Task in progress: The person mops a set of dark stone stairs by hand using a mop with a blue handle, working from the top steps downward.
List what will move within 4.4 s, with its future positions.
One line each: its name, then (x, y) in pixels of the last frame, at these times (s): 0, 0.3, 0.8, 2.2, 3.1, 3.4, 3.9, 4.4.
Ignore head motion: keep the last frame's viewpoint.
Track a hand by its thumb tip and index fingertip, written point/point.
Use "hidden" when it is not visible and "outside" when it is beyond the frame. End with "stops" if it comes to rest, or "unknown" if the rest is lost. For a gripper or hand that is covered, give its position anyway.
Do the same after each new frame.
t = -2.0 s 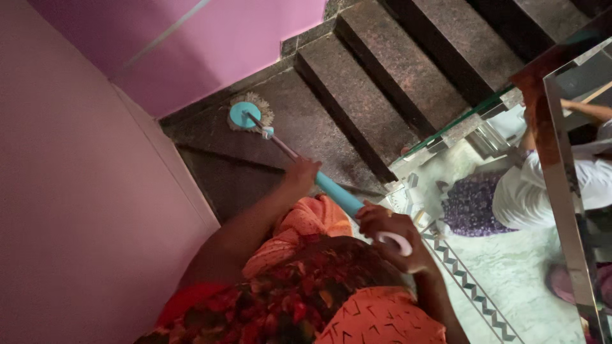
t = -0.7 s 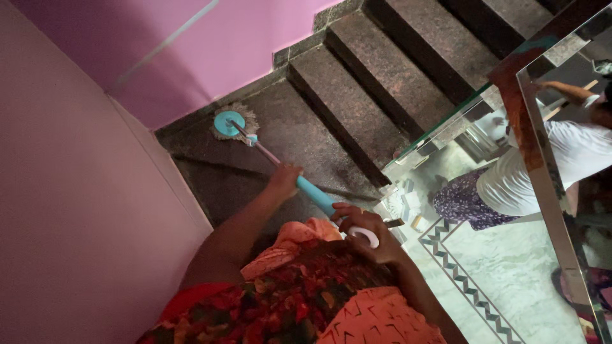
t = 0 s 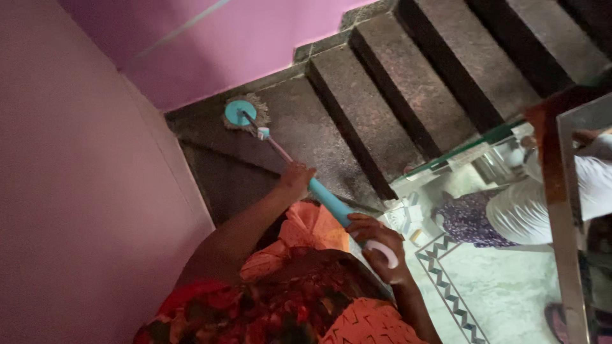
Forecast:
spin mop with blue handle: (317, 187) (325, 168) (325, 156) (298, 180) (273, 189) (275, 179) (273, 183) (267, 183)
left hand: (310, 183)/(311, 173) (316, 172)/(318, 165) (316, 163)/(319, 155) (283, 187)/(284, 179) (274, 189)/(270, 184) (276, 178)/(272, 174) (271, 172)/(268, 177) (267, 179)/(267, 174)
right hand: (364, 249)/(357, 241) (388, 218)/(379, 211) (396, 199)/(391, 196) (366, 230)/(359, 227) (330, 246)/(327, 245) (331, 228)/(322, 224) (325, 237)/(322, 237) (317, 241)/(313, 241)

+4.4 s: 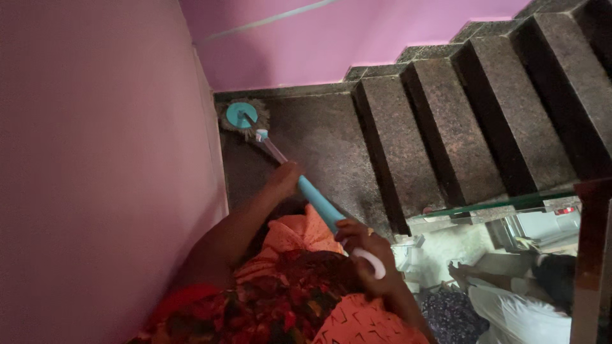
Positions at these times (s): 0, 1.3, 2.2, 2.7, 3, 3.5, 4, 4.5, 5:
spin mop with blue handle: (305, 185) (324, 187) (362, 181) (375, 144) (350, 140) (331, 143) (355, 109) (356, 115) (332, 123)
left hand: (299, 181)/(300, 176) (322, 171)/(320, 177) (348, 181)/(351, 178) (361, 159)/(363, 155) (339, 156)/(339, 156) (322, 145)/(322, 141) (353, 132)/(354, 132) (347, 143)/(349, 142) (325, 143)/(327, 141)
right hand: (352, 254)/(348, 253) (372, 257)/(366, 254) (426, 233)/(420, 230) (459, 158)/(454, 157) (436, 138)/(432, 142) (395, 182)/(401, 192) (414, 106)/(403, 102) (441, 96)/(447, 98) (415, 127)/(409, 126)

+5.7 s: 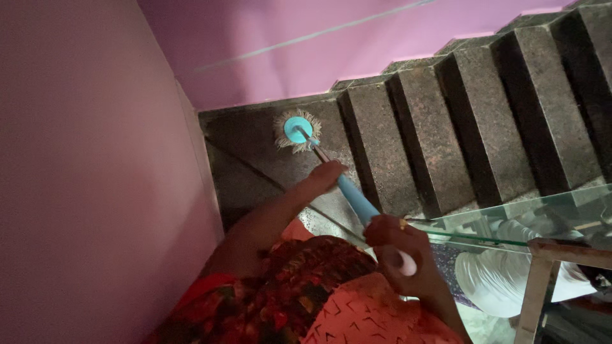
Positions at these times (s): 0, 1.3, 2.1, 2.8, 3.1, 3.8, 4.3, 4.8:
spin mop with blue handle: (345, 184) (337, 191) (337, 195) (361, 203) (361, 198) (368, 196) (375, 200) (366, 201)
left hand: (347, 172)/(344, 177) (337, 174)/(337, 174) (342, 184)/(339, 190) (352, 201)/(362, 194) (362, 190)/(365, 187) (359, 192)/(366, 188) (362, 195)/(369, 193) (357, 197)/(363, 191)
right hand: (378, 247)/(372, 245) (319, 253)/(335, 246) (318, 256)/(309, 248) (369, 269)/(370, 261) (366, 262)/(366, 258) (387, 260)/(380, 252) (403, 266)/(395, 259) (397, 272)/(390, 264)

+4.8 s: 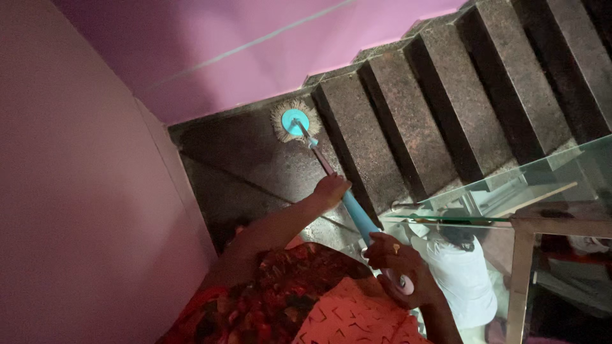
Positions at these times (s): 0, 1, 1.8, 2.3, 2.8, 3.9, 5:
spin mop with blue handle: (349, 200) (356, 201) (355, 202) (333, 199) (315, 201) (375, 208) (313, 202)
left hand: (341, 194)/(347, 187) (347, 194)/(349, 191) (346, 194)/(346, 193) (321, 195)/(321, 193) (303, 195)/(303, 193) (361, 210)/(369, 201) (314, 190)/(314, 190)
right hand: (383, 272)/(375, 265) (397, 264)/(389, 258) (427, 266)/(414, 250) (412, 257)/(399, 244) (403, 247)/(394, 240) (452, 268)/(434, 264) (415, 228)/(404, 230)

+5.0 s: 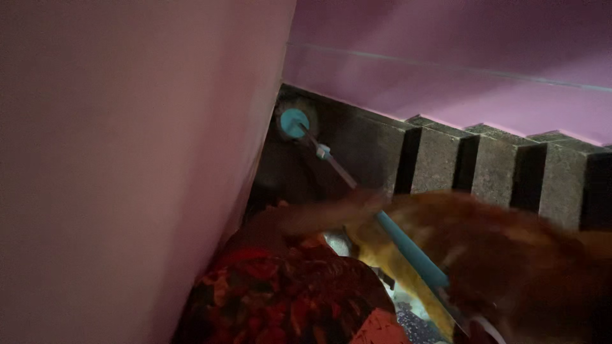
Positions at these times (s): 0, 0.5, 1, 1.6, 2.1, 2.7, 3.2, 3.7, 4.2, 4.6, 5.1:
spin mop with blue handle: (384, 220) (374, 214) (391, 233) (409, 262) (389, 250) (393, 255) (393, 241) (395, 243) (425, 289) (428, 285) (431, 295)
left hand: (382, 211)/(380, 210) (361, 208)/(366, 205) (376, 224)/(378, 224) (395, 255)/(395, 254) (373, 244)/(379, 245) (376, 252)/(383, 251) (379, 231)/(379, 231) (381, 235)/(382, 236) (420, 280)/(413, 280) (419, 276)/(424, 277) (424, 286)/(424, 286)
right hand: (485, 300)/(470, 295) (449, 299)/(437, 296) (486, 328)/(474, 325) (499, 334)/(485, 328) (505, 341)/(492, 334) outside/(483, 341) (448, 310)/(441, 304) (472, 331)/(464, 323) outside outside outside

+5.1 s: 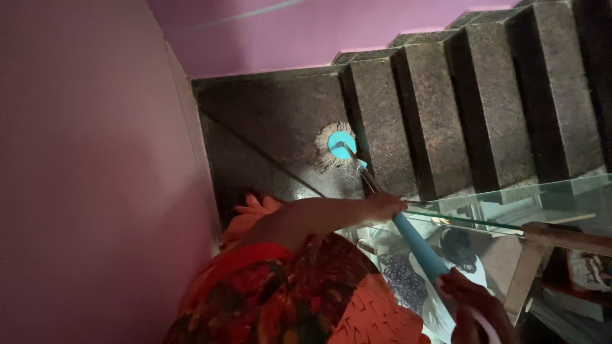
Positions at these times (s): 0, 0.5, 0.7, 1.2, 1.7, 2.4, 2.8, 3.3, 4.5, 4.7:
spin mop with blue handle: (401, 222) (418, 244) (415, 243) (380, 193) (360, 177) (328, 174) (318, 181) (350, 179) (378, 175) (378, 186)
left hand: (398, 215)/(398, 215) (412, 236)/(409, 236) (407, 234)/(408, 233) (377, 184)/(378, 183) (353, 172)/(355, 170) (322, 169)/(324, 166) (311, 175)/(311, 175) (344, 173)/(342, 172) (375, 167)/(377, 168) (372, 181)/(376, 178)
right hand: (468, 288)/(460, 280) (515, 309)/(503, 298) unknown

